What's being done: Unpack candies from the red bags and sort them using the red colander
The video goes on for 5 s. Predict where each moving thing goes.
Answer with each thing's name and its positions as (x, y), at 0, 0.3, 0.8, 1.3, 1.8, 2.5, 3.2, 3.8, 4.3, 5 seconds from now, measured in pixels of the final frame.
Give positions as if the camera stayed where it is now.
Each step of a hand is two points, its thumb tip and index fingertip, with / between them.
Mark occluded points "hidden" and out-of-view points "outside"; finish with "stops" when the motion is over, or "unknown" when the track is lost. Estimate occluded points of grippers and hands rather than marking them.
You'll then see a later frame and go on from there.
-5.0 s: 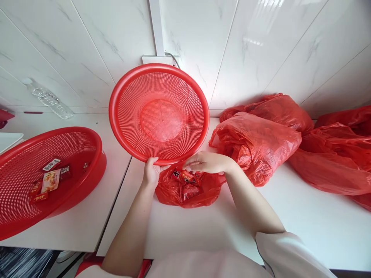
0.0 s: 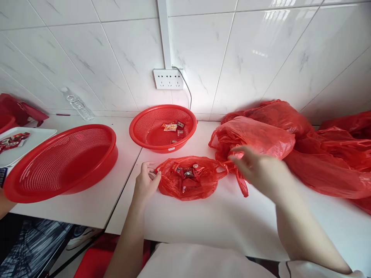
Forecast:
red plastic bag: (188, 178) (188, 178) (189, 175) (185, 148) (185, 144) (185, 145) (190, 157) (192, 153) (200, 154) (208, 185)
left hand: (161, 172)/(155, 166) (161, 172)/(159, 178) (136, 145)/(140, 152) (173, 132)/(177, 113) (192, 135)/(187, 151) (183, 135)/(188, 133) (186, 134)/(195, 124) (176, 133)/(183, 132) (168, 138)/(168, 147) (177, 141)/(174, 137)
right hand: (230, 159)/(235, 156) (222, 172)/(229, 168) (242, 141)/(243, 147) (225, 122)/(213, 116) (197, 139)/(188, 134) (199, 141)/(192, 142) (208, 136)/(209, 135) (232, 126)/(229, 117) (242, 128)/(239, 129) (209, 180)/(197, 177)

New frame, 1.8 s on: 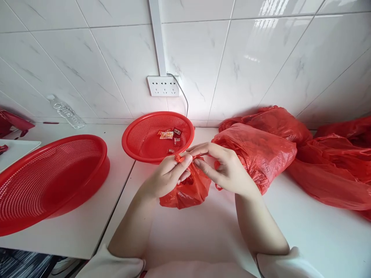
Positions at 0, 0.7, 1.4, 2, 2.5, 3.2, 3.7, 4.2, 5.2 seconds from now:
red plastic bag: (187, 186) (187, 180) (193, 195) (194, 187) (203, 182) (210, 208) outside outside outside
left hand: (192, 156)/(188, 174) (182, 154)/(188, 150) (185, 154)/(196, 141) (174, 150)/(182, 147) (165, 154)/(165, 163) (175, 157)/(172, 151) (173, 154)/(169, 149) (171, 154)/(168, 150) (169, 155)/(167, 150)
right hand: (199, 161)/(189, 155) (201, 163)/(193, 162) (211, 155)/(211, 153) (238, 146)/(233, 133) (246, 144)/(243, 143) (211, 200)/(199, 196) outside outside outside

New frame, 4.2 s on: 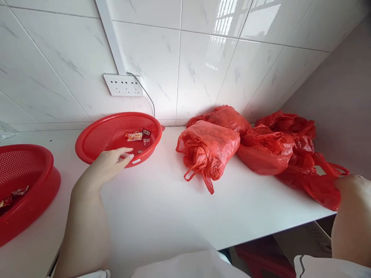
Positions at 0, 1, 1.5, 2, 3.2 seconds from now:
red plastic bag: (322, 189) (340, 184) (340, 184) (340, 184) hidden
red plastic bag: hidden (278, 130) (277, 121) (188, 128) (179, 208)
left hand: (134, 156)/(133, 152) (132, 158)/(131, 153) (133, 157)/(132, 151) (133, 149)/(127, 126) (161, 189)/(160, 187)
right hand: (331, 175)/(350, 171) (289, 122)/(288, 120) (303, 101)/(302, 99) (206, 153)/(208, 152) (168, 179)/(165, 174)

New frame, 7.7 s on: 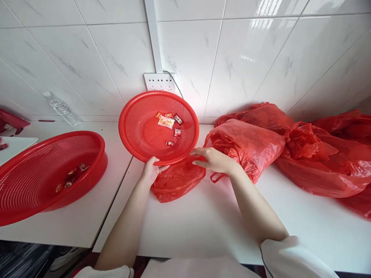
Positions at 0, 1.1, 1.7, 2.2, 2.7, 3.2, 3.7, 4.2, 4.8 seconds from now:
small red colander: (159, 128) (181, 124) (167, 118) (169, 120) (170, 121) (172, 122) (174, 122) stops
white and yellow snack packet: (166, 121) (173, 157) (181, 140) (185, 141) (184, 145) (185, 128) (179, 135) (180, 135) (181, 147)
left hand: (160, 159)/(160, 157) (169, 167)/(172, 159) (163, 163)/(166, 157) (163, 163)/(167, 156) (163, 164)/(167, 160) stops
right hand: (196, 162)/(188, 156) (172, 166)/(173, 158) (182, 141)/(178, 141) (181, 145)/(180, 142) (182, 148)/(186, 151) (185, 139)/(180, 131) (180, 150)/(173, 143) (180, 146)/(194, 120) (187, 139)/(189, 130)

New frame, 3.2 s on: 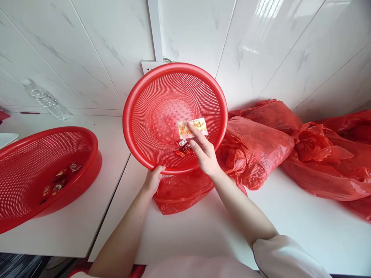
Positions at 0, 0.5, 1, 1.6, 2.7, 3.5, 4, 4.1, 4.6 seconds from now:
small red colander: (174, 119) (176, 119) (176, 120) (178, 121) (158, 118) (180, 116) (170, 115) (167, 116) (171, 116)
white and yellow snack packet: (192, 128) (187, 137) (187, 137) (188, 150) (193, 184) stops
red and orange candy: hidden hidden hidden hidden hidden (185, 148) (183, 149) (179, 157) hidden
right hand: (192, 141)/(186, 132) (186, 154)/(179, 146) (187, 150)/(201, 119) (193, 141)/(195, 130) (192, 170)/(190, 171) (186, 150)/(183, 148) (185, 153)/(183, 150) (183, 161)/(180, 157) (183, 156)/(183, 147)

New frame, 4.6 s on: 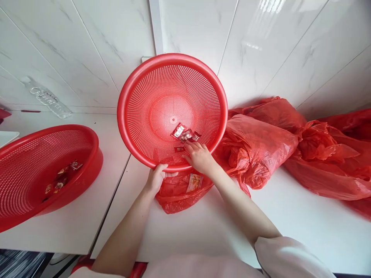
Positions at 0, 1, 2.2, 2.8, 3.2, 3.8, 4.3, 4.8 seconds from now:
small red colander: (172, 114) (175, 112) (175, 113) (176, 114) (175, 114) (186, 115) (180, 115) (179, 113)
red and orange candy: hidden (186, 144) (181, 146) (180, 154) (178, 168) (174, 189) stops
dark red candy with white label: (179, 131) (179, 131) (179, 131) (179, 131) (179, 131) (186, 145) (188, 142) (187, 184)
right hand: (184, 155)/(184, 145) (191, 150)/(188, 146) (186, 151)/(184, 146) (183, 158)/(182, 159) (182, 179)/(186, 177) (185, 147)/(183, 143) (190, 142)/(186, 142) (188, 157)/(184, 154)

